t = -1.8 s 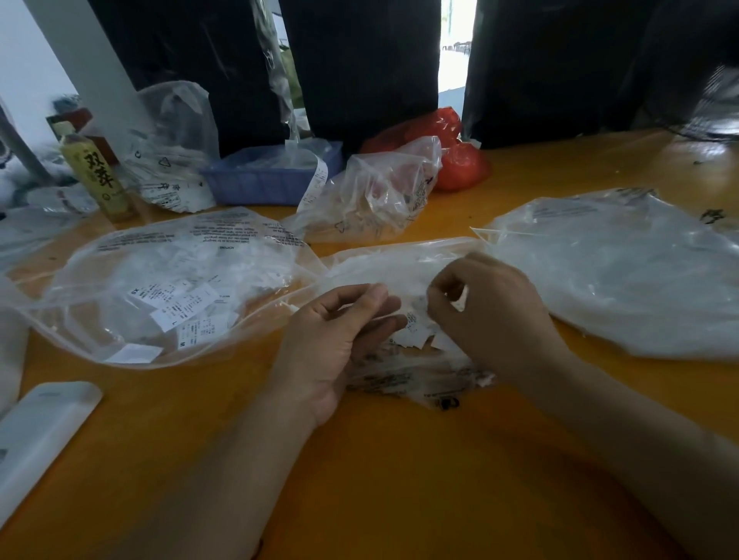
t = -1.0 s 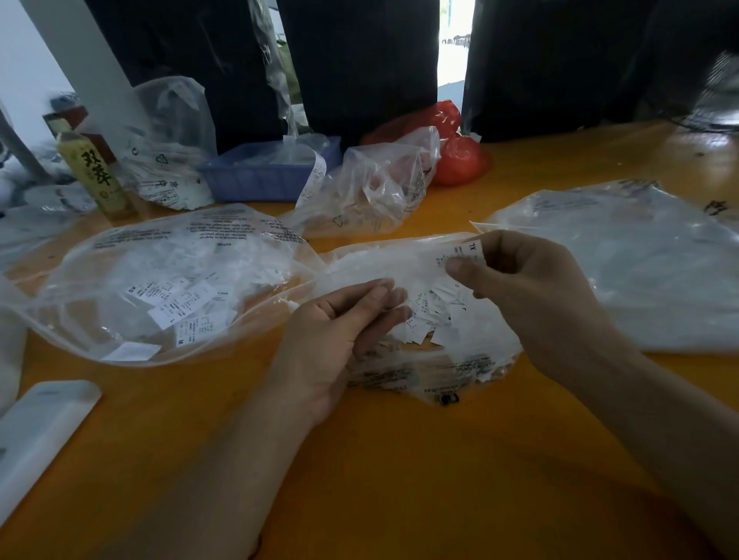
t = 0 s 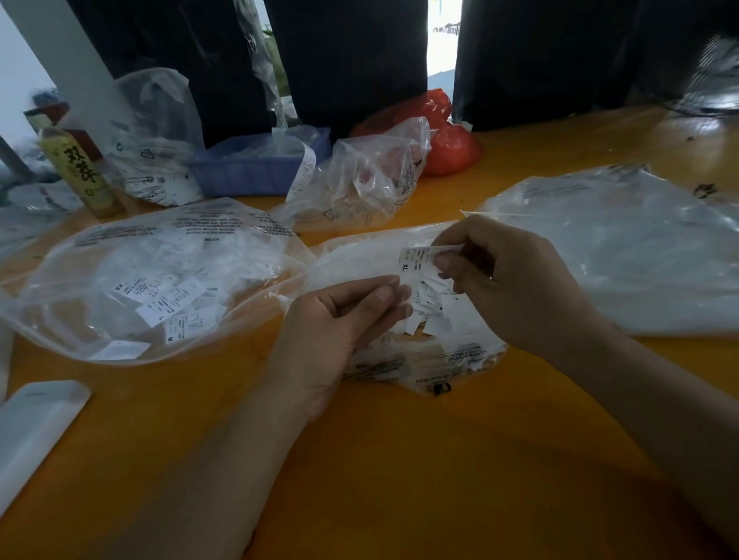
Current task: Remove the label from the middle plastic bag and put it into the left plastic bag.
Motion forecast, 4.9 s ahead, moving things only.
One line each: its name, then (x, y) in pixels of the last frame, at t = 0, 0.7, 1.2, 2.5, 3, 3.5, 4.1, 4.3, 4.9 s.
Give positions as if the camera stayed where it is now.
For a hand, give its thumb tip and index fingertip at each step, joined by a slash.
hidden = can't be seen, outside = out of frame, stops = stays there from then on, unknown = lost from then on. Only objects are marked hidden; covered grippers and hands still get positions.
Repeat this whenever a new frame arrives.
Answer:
white XL size label: (421, 260) (420, 273) (423, 269) (398, 312) (259, 260) (227, 284) (185, 315) stops
small clear plastic sleeve: (397, 298) (395, 297) (399, 300) (396, 309) (259, 260) (227, 284) (185, 315) stops
left hand: (386, 295)/(398, 279) (384, 289)/(394, 278) (394, 293)/(399, 282) (389, 291)/(395, 273) (238, 257)/(255, 232) (200, 280)/(179, 287) (303, 255)/(307, 268) (353, 269)/(366, 286) (401, 275)/(404, 267)
right hand: (439, 255)/(434, 251) (438, 263)/(434, 267) (441, 259)/(436, 260) (409, 288)/(407, 287) (467, 227)/(468, 224) (612, 245)/(604, 251) (616, 261)/(615, 277) (617, 237)/(614, 261) (424, 276)/(415, 278)

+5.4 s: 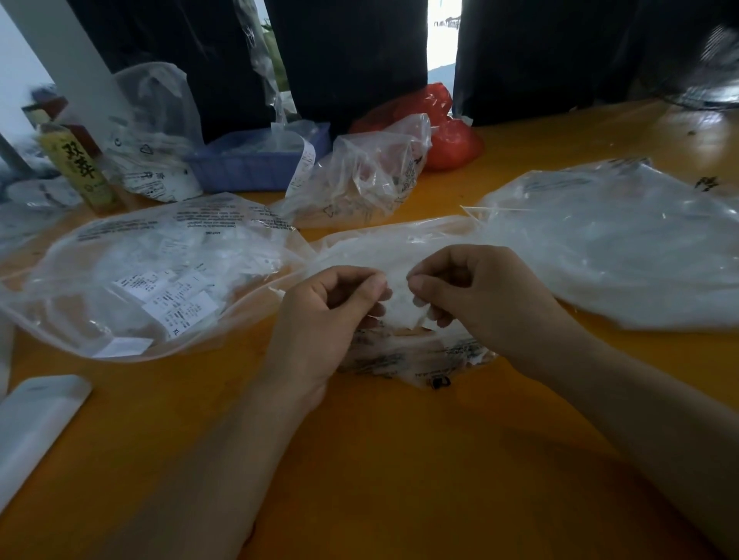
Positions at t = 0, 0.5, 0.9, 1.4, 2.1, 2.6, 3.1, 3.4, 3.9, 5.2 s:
white XS size label: hidden hidden hidden hidden (426, 279) (430, 269) (451, 238) (424, 246) (421, 255) (419, 273)
small clear plastic sleeve: (397, 296) (390, 298) (352, 291) (364, 298) (404, 316) (391, 304) (386, 296) (393, 299) (398, 303) (399, 305)
left hand: (380, 277)/(381, 275) (382, 279)/(377, 276) (355, 269)/(341, 267) (368, 270)/(366, 267) (401, 294)/(415, 291) (381, 278)/(401, 281) (384, 285)/(385, 276) (396, 290)/(393, 280) (403, 296)/(401, 284) (394, 285)/(404, 285)
right hand: (413, 279)/(413, 282) (401, 285)/(408, 302) (410, 286)/(404, 270) (384, 313)/(386, 303) (430, 263)/(422, 256) (431, 265)/(430, 225) (446, 242)/(439, 245) (431, 247)/(429, 235) (429, 253)/(424, 241) (432, 262)/(424, 257)

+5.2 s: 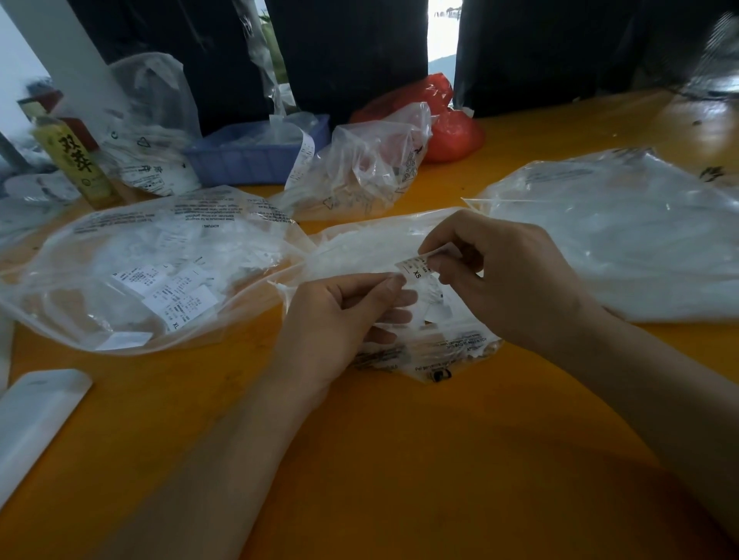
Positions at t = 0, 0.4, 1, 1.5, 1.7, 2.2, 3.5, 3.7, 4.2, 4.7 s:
white XS size label: (420, 264) (421, 280) (418, 290) (387, 307) (387, 310) (288, 242) (262, 276) (257, 282) stops
small clear plastic sleeve: (400, 298) (399, 301) (403, 300) (388, 302) (389, 305) (289, 241) hidden hidden hidden hidden
small clear plastic sleeve: hidden hidden hidden hidden hidden hidden hidden hidden (398, 286) (374, 284)
left hand: (395, 277)/(405, 278) (394, 283)/(399, 278) (401, 284)/(396, 278) (389, 272)/(386, 266) (391, 276)/(387, 265) (269, 242)/(275, 221) (263, 226)/(279, 256) (338, 245)/(357, 255) (402, 278)/(401, 264) (373, 270)/(371, 257)
right hand: (434, 254)/(425, 249) (431, 265)/(418, 261) (415, 277)/(413, 255) (400, 277)/(397, 275) (403, 285)/(401, 280) (462, 223)/(460, 217) (578, 200)/(594, 222) (576, 166)/(574, 189) (408, 266)/(406, 267) (398, 315)/(400, 293)

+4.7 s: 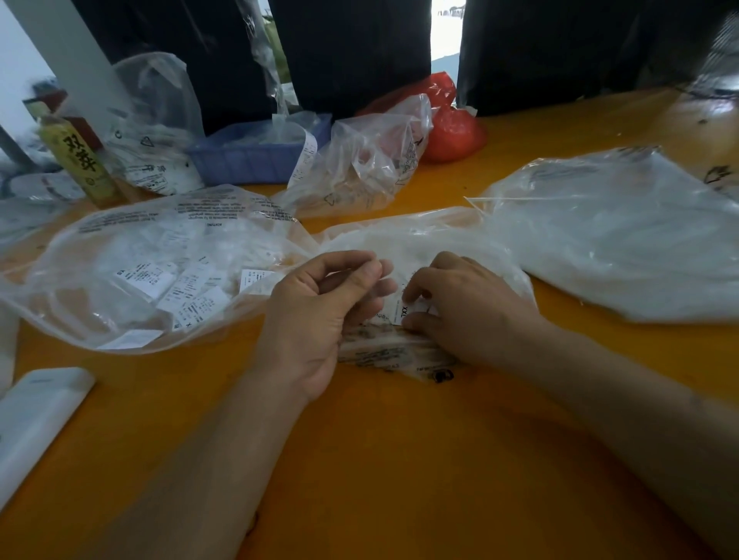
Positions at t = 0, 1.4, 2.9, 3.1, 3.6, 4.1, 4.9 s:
white XXL size label: (411, 309) (425, 306) (451, 211) (448, 219) (443, 227) (440, 232) (417, 258)
small clear plastic sleeve: (375, 284) (365, 273) (395, 279) (399, 280) (399, 279) (399, 279) (389, 283)
left hand: (374, 269)/(372, 257) (356, 266)/(364, 253) (389, 276)/(398, 261) (395, 278)/(405, 265) (390, 280)/(402, 265) (391, 281)/(403, 266) (384, 269)/(390, 259)
right hand: (399, 315)/(402, 293) (403, 304)/(408, 294) (452, 217)/(449, 213) (438, 231)/(441, 223) (434, 236)/(440, 227) (432, 242)/(437, 235) (424, 253)/(426, 253)

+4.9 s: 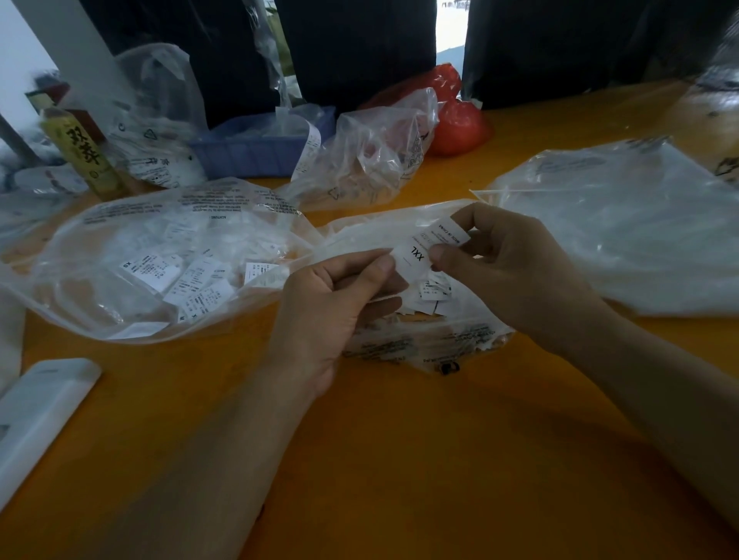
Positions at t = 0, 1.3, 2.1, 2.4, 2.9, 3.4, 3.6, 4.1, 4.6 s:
white XXL size label: (425, 248) (288, 234) (223, 264) (197, 277) stops
small clear plastic sleeve: (395, 275) (289, 234) hidden hidden hidden hidden hidden hidden hidden
small clear plastic sleeve: hidden hidden hidden hidden (412, 270) (371, 262) (370, 261) (382, 267) (375, 271)
left hand: (390, 260)/(396, 251) (274, 233)/(279, 208) (225, 248)/(197, 275) (296, 223)/(307, 227) (404, 267)/(406, 267) (376, 254)/(369, 254) (374, 253)/(368, 236) (375, 266)/(369, 249) (380, 259)/(379, 246)
right hand: (430, 246)/(432, 246) (483, 194)/(486, 189) (621, 227)/(621, 245) (556, 161)/(546, 183) (423, 246)/(416, 257) (429, 270)/(425, 270) (399, 309)/(405, 273) (457, 224)/(453, 249) (449, 242)/(438, 233)

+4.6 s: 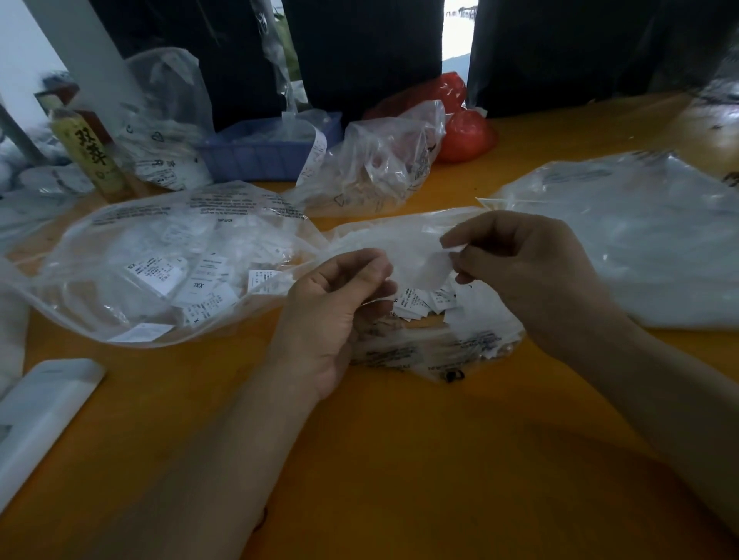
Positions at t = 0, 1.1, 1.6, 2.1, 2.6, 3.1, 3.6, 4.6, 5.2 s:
long white XL size label: (436, 266) (442, 229) (465, 229) (456, 234) (444, 242) (443, 246) (442, 259) (436, 273) (466, 238)
small clear plastic sleeve: (382, 277) (391, 275) (403, 276) (408, 278) (411, 282) (416, 280) (406, 274) (403, 284) (404, 281)
left hand: (387, 265)/(387, 253) (391, 263)/(394, 259) (398, 274)/(400, 263) (408, 272)/(407, 262) (414, 279)/(408, 267) (417, 274)/(413, 264) (401, 264)/(395, 256) (406, 275)/(392, 258) (403, 277)/(390, 255)
right hand: (457, 249)/(446, 240) (448, 233)/(449, 251) (456, 234)/(467, 228) (456, 230)/(449, 223) (448, 238)/(441, 225) (446, 242)/(439, 232) (445, 254)/(434, 248) (429, 271)/(431, 264) (473, 225)/(477, 208)

